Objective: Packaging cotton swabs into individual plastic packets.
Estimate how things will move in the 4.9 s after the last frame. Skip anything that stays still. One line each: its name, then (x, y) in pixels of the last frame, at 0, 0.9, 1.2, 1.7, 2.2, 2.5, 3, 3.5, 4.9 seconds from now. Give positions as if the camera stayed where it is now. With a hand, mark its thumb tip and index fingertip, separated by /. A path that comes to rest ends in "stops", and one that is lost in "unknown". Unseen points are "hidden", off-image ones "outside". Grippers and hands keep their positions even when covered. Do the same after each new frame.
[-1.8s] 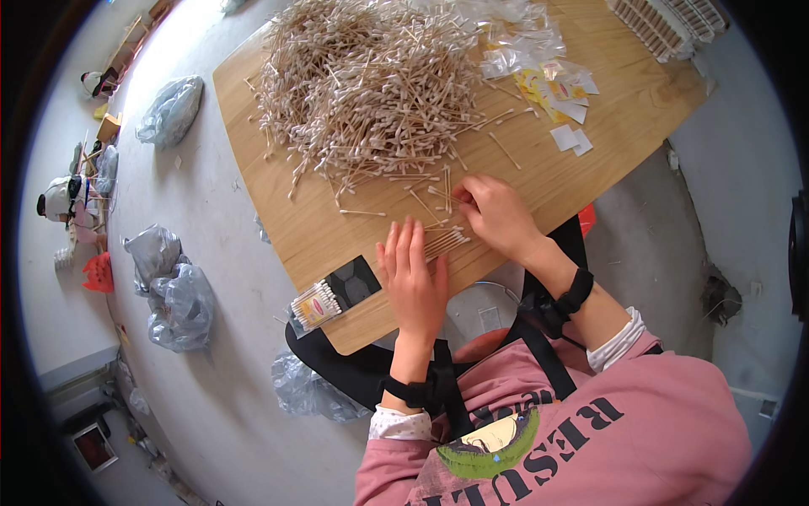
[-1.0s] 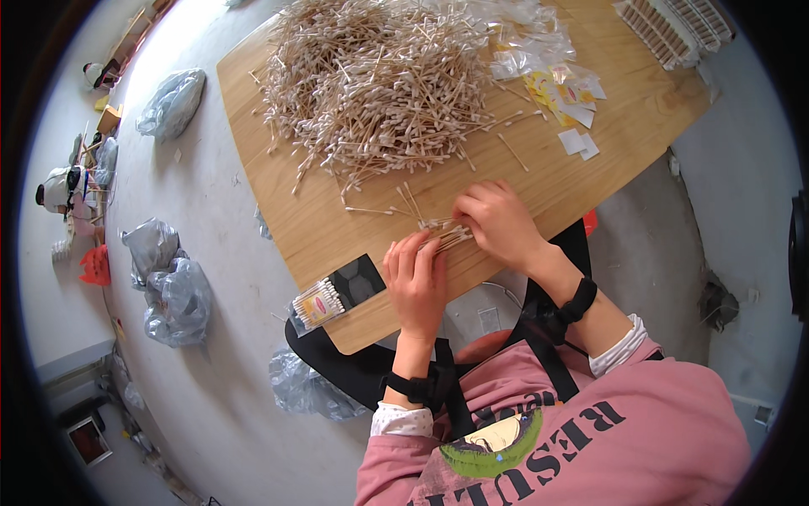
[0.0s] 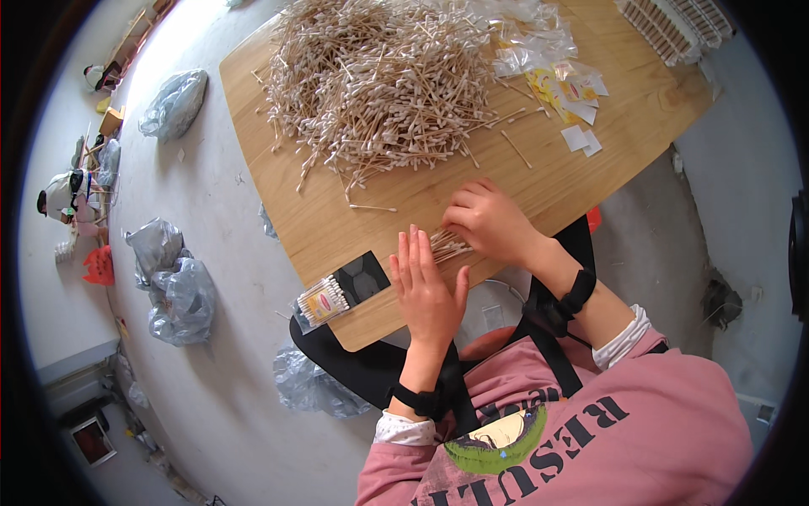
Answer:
left hand: (464, 268)/(421, 233) (500, 258)/(443, 211) (499, 257)/(440, 212) (474, 272)/(411, 236) (478, 269)/(420, 232) unknown
right hand: (454, 229)/(451, 221) (502, 222)/(495, 211) (510, 219)/(507, 216) (474, 188)/(465, 182) (457, 241)/(459, 232) (453, 235)/(455, 228) (471, 221)/(474, 215) (477, 257)/(481, 252) (640, 236)/(641, 234)

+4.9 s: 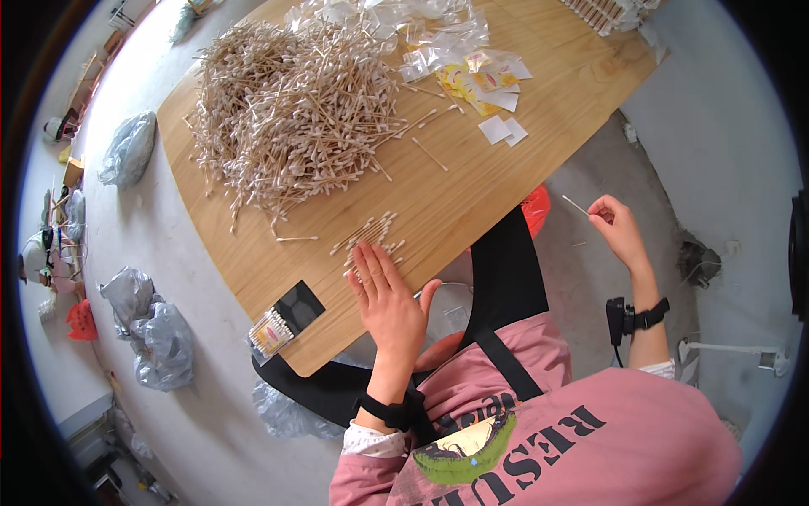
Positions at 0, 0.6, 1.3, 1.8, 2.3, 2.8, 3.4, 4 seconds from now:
right hand: (591, 217)/(592, 215) (441, 188)/(421, 178) (391, 197)/(375, 190) (375, 204)/(360, 197) (419, 214)/(396, 199) (382, 274)/(386, 211) (400, 207)/(386, 188) (414, 207)/(405, 194)

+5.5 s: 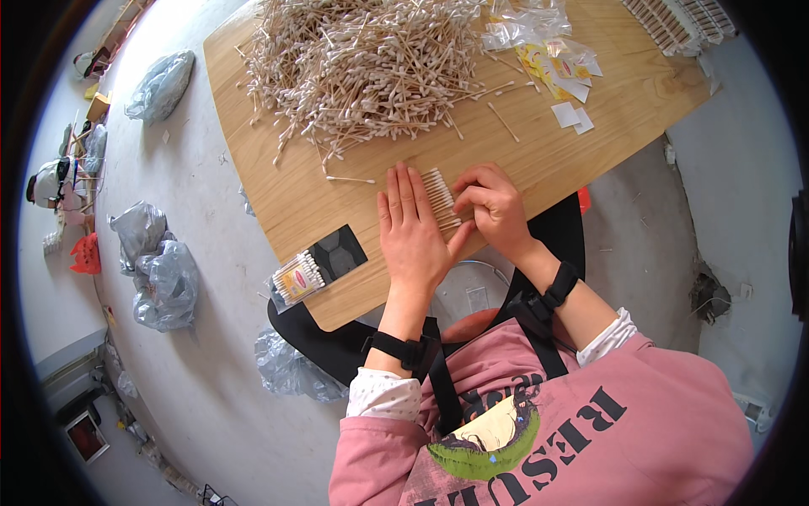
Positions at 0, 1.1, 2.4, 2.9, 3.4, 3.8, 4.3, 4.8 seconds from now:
bunch of cotton swabs: hidden (435, 201) (436, 201) (438, 206) (429, 219) (431, 219) (421, 227) (397, 237)
right hand: (473, 202)/(464, 206) (471, 194)/(461, 195) (461, 190)/(452, 181) (439, 176)/(437, 170) (477, 171)/(465, 158) (475, 178)/(444, 166) (414, 185)/(407, 146) (397, 202)/(374, 165)

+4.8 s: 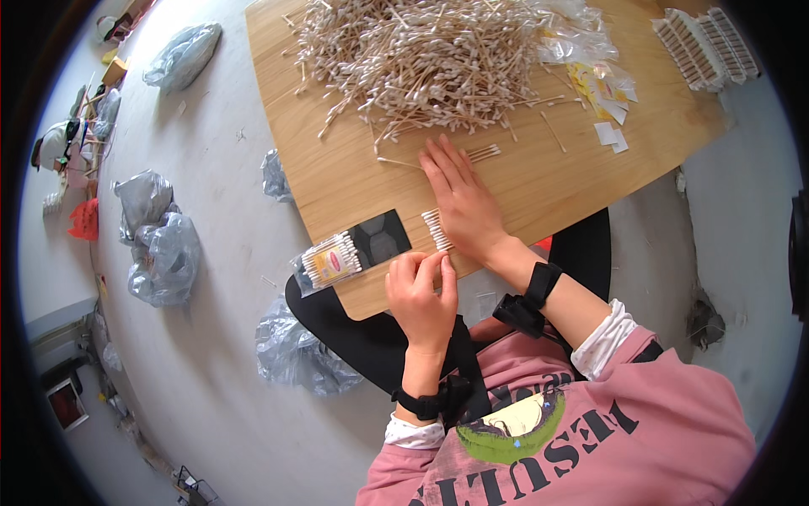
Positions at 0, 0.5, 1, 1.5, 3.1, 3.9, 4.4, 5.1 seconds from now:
bunch of cotton swabs: (440, 229) (409, 235) (372, 245) (358, 250) hidden hidden hidden hidden
bunch of cotton swabs: (480, 153) (480, 153) (480, 153) (480, 153) (485, 196) (475, 192) (466, 197) (462, 210)
left hand: (445, 259)/(441, 257) (279, 265)/(276, 258) (304, 231)/(331, 245) (303, 232)/(327, 247) (466, 210)/(465, 201) (467, 211)/(457, 192) (457, 213)/(458, 209) (387, 142)/(378, 140)
right hand: (441, 195)/(424, 154) (407, 197)/(386, 163) (367, 207)/(351, 172) (351, 215)/(337, 182) (496, 136)/(503, 126) (484, 183)/(485, 175) (470, 187)/(465, 184) (471, 217)/(470, 209)

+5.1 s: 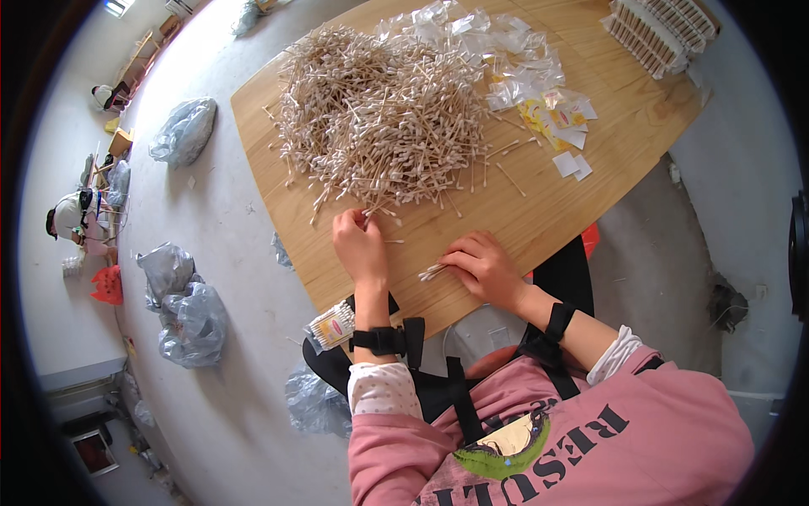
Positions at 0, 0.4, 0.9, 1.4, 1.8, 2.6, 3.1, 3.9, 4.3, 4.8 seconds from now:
bunch of cotton swabs: (435, 269) (438, 263) (437, 263) (439, 253) (436, 261) (455, 259) (443, 263) (434, 236) (429, 245) (429, 245)
left hand: (371, 214)/(364, 213) (419, 256)/(416, 253) (437, 275)/(429, 250) (395, 276)/(395, 273) (419, 260)/(423, 254) (444, 277)/(444, 266) (446, 278)/(423, 245) (463, 238)/(412, 207) (353, 243)/(345, 243) (368, 233)/(360, 236)
right hand: (452, 271)/(449, 264) (453, 270)/(446, 259) (453, 259)/(430, 235) (462, 251)/(457, 242) (455, 265)/(446, 254) (473, 214)/(469, 210) (458, 246)/(450, 242) (489, 236)/(480, 221) (495, 239)/(487, 225) (496, 242)/(489, 229)

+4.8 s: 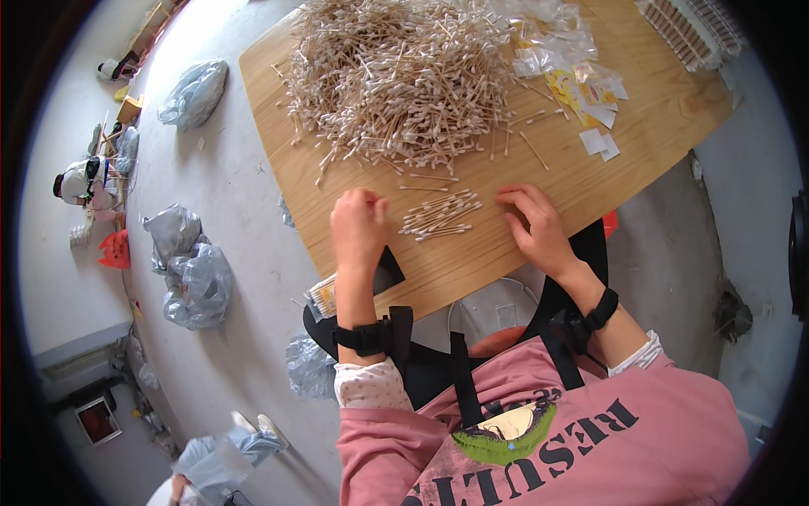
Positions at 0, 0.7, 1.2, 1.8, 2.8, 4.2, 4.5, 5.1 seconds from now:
right hand: (511, 217)/(505, 203) (510, 219)/(503, 205) (504, 220)/(500, 211) (518, 219)/(510, 209) (443, 277)/(448, 208) (478, 196)/(464, 177) (492, 161)/(476, 149) (499, 174)/(478, 158)

